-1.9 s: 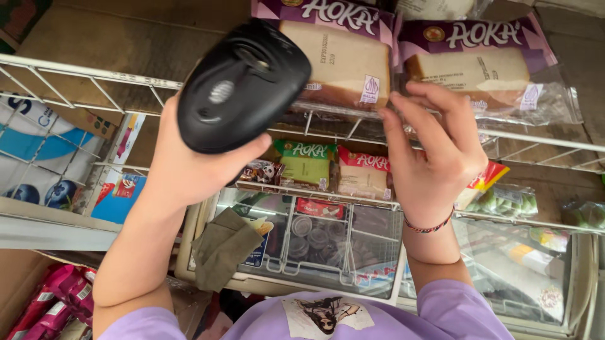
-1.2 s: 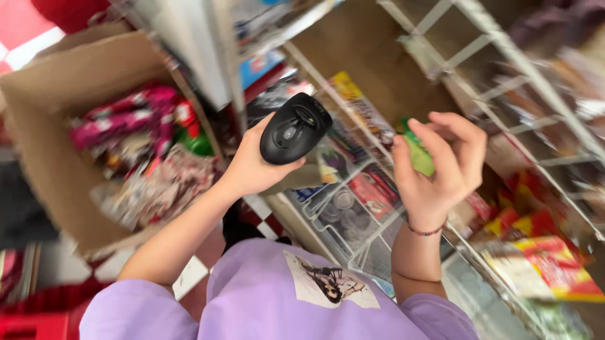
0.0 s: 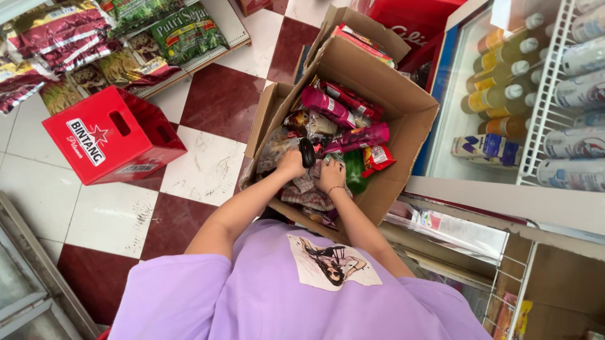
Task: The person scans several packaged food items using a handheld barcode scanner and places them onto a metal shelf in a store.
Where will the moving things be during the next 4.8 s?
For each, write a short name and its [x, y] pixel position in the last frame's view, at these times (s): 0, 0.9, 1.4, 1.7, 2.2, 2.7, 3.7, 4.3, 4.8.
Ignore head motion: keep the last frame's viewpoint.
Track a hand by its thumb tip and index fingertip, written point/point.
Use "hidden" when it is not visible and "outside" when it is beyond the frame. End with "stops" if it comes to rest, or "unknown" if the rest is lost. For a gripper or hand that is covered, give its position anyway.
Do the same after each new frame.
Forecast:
black barcode scanner: [306, 153] [295, 143] [290, 149] [287, 156] [312, 184] [331, 213] [345, 186] [340, 168] [357, 209]
clear Aoka bread pack with brown label: hidden [308, 171] [308, 171] [308, 171] [324, 185] [340, 199] [408, 251] [441, 232] [456, 244]
red checkered cloth: [310, 189] [333, 162] [339, 165] [374, 196] stops
left hand: [304, 169]/[298, 156] [296, 160]/[292, 152] [294, 165]/[290, 156] [293, 169]/[289, 162] [312, 203]/[309, 187] [326, 231]/[329, 210] [342, 215]/[346, 194] [342, 204]/[350, 183] [344, 232]/[359, 209]
right hand: [311, 175]/[318, 156] [330, 148]/[329, 139] [310, 187]/[312, 174] [293, 186]/[307, 164] [296, 194]/[302, 179] [329, 213]/[331, 200] [398, 232]/[385, 205] [408, 227]/[411, 205] [411, 235]/[416, 217]

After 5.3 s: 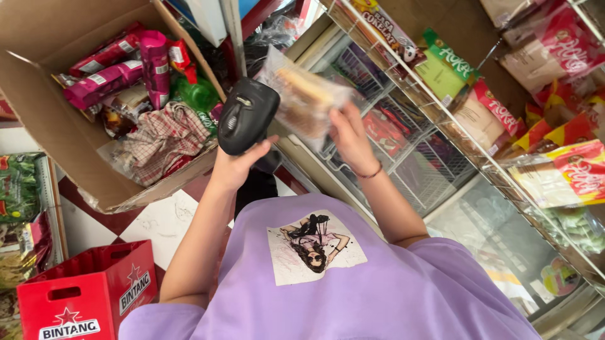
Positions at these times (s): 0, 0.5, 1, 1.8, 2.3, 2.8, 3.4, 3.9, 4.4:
black barcode scanner: [248, 117] [249, 132] [229, 109] [242, 121] [245, 117] [244, 116] [223, 122] [193, 146] [198, 170]
clear Aoka bread pack with brown label: [304, 96] [296, 110] [312, 95] outside [370, 4] [354, 13] stops
left hand: [268, 145]/[261, 113] [239, 125]/[281, 95] [242, 122]/[249, 98] [258, 136]/[263, 116] [260, 132]/[265, 113] [258, 130]/[261, 114] [239, 134]/[240, 123] [208, 154]/[202, 152] [208, 164]/[211, 165]
right hand: [329, 109]/[321, 91] [326, 118]/[358, 76] [340, 112]/[337, 97] [380, 40]/outside [373, 49]/[411, 14] [369, 43]/[372, 32] [389, 53]/[390, 52] [230, 127]/[226, 121] [209, 149]/[210, 140]

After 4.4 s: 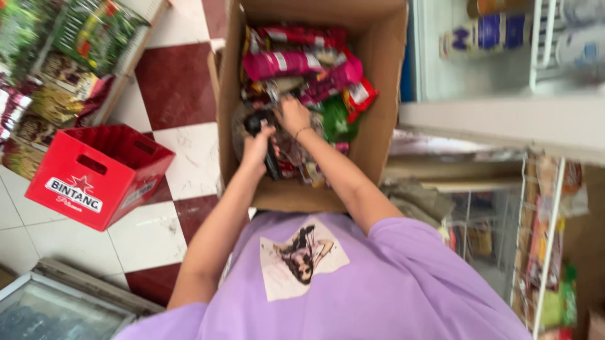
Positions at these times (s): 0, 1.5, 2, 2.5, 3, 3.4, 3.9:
black barcode scanner: [260, 127] [333, 151] [318, 123] [322, 153] [322, 132] [375, 131] [415, 155]
purple Aoka bread pack: hidden [379, 150] [394, 125] [389, 97] [400, 136] [432, 144] [462, 192]
left hand: [273, 127]/[273, 130] [332, 182]/[335, 152] [335, 163]/[327, 127] [331, 179]/[327, 143] [334, 177]/[344, 146] [368, 180]/[388, 137] [399, 201]/[445, 144]
right hand: [275, 111]/[280, 103] [389, 176]/[391, 143] [396, 150]/[410, 120] [390, 128]/[401, 100] [407, 157]/[426, 146] [417, 180]/[414, 174] [485, 187]/[517, 144]

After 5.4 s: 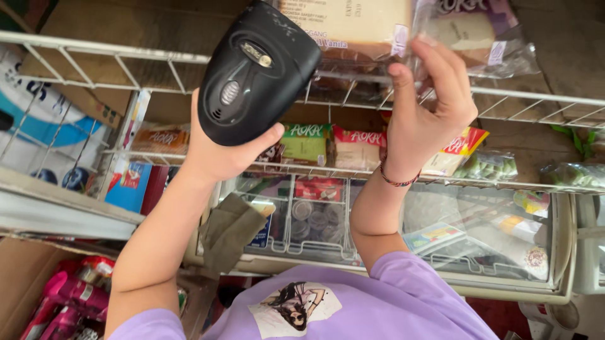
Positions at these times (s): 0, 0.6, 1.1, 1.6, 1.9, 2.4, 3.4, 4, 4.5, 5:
black barcode scanner: [257, 76] [228, 61] [135, 188] [135, 312] [169, 295] [198, 293] [204, 312] [185, 315] [87, 304] [73, 273]
purple Aoka bread pack: [352, 21] [342, 13] hidden hidden hidden hidden hidden hidden hidden hidden
clear Aoka bread pack with red label: hidden hidden hidden hidden hidden [157, 328] [185, 311] [178, 317] [139, 265] [146, 220]
left hand: [278, 135]/[249, 77] [262, 118]/[225, 56] [171, 206]/[153, 192] [156, 310]/[140, 317] [184, 297]/[169, 305] [204, 308]/[201, 309] [213, 311]/[214, 307] [190, 325]/[185, 312] [112, 316]/[77, 300] [108, 275]/[77, 273]
right hand: [396, 59]/[419, 45] [397, 51]/[422, 44] [288, 113]/[292, 107] [145, 237]/[135, 233] [159, 264]/[149, 254] [177, 272]/[165, 272] [196, 305]/[176, 308] [194, 303]/[180, 309] [158, 264]/[144, 255] [171, 215]/[165, 205]

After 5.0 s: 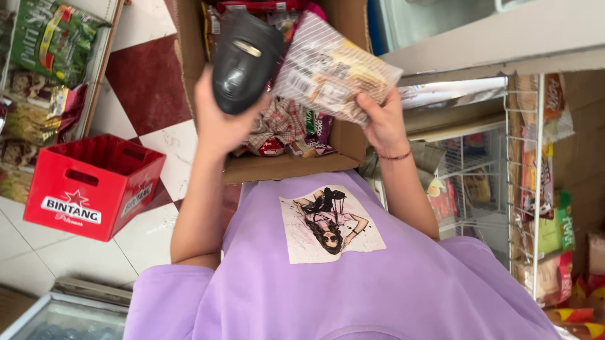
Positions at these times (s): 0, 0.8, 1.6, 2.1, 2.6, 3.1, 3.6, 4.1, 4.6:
black barcode scanner: [244, 62] [303, 121] [372, 81] [380, 108] [417, 77] outside [405, 67] [318, 82] [237, 96]
clear Aoka bread pack with red label: [334, 71] [374, 76] [407, 97] [485, 99] [480, 72] outside outside [524, 6] [524, 6]
left hand: [268, 100]/[247, 66] [307, 149]/[305, 117] [358, 125]/[366, 88] [368, 153]/[380, 106] [394, 126]/[413, 44] [435, 36]/outside [385, 104]/[399, 64] [314, 115]/[313, 84] [247, 116]/[235, 99]
right hand: [360, 95]/[359, 71] [385, 108]/[398, 82] [426, 149]/[450, 122] [456, 124]/[459, 101] [481, 112]/[491, 95] [492, 51]/[510, 43] [489, 46]/[516, 31] [472, 69]/[490, 53] [280, 97]/[282, 84]

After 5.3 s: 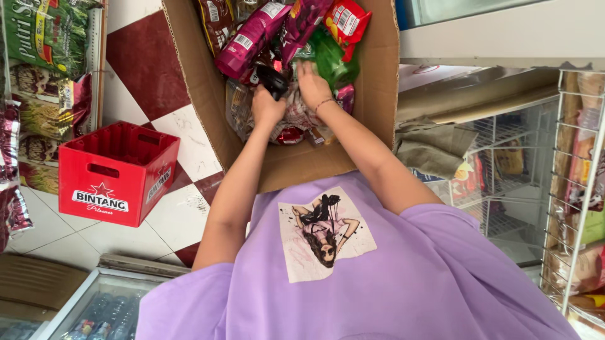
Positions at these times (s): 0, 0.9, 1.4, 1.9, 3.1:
black barcode scanner: [271, 80] [277, 84] [282, 87] stops
green Aoka bread pack: [302, 71] [284, 86] [386, 138] [590, 252] outside
olive green cloth: [435, 149] [435, 149] [435, 149] hidden [576, 162]
left hand: [283, 96]/[264, 84] [285, 96]/[251, 56] [314, 93]/[307, 75] [471, 136]/[483, 118] [550, 229]/[588, 191]
right hand: [304, 85]/[299, 64] [285, 76]/[286, 74] [337, 82]/[367, 38] [502, 162]/[510, 143] [547, 200]/[529, 168]

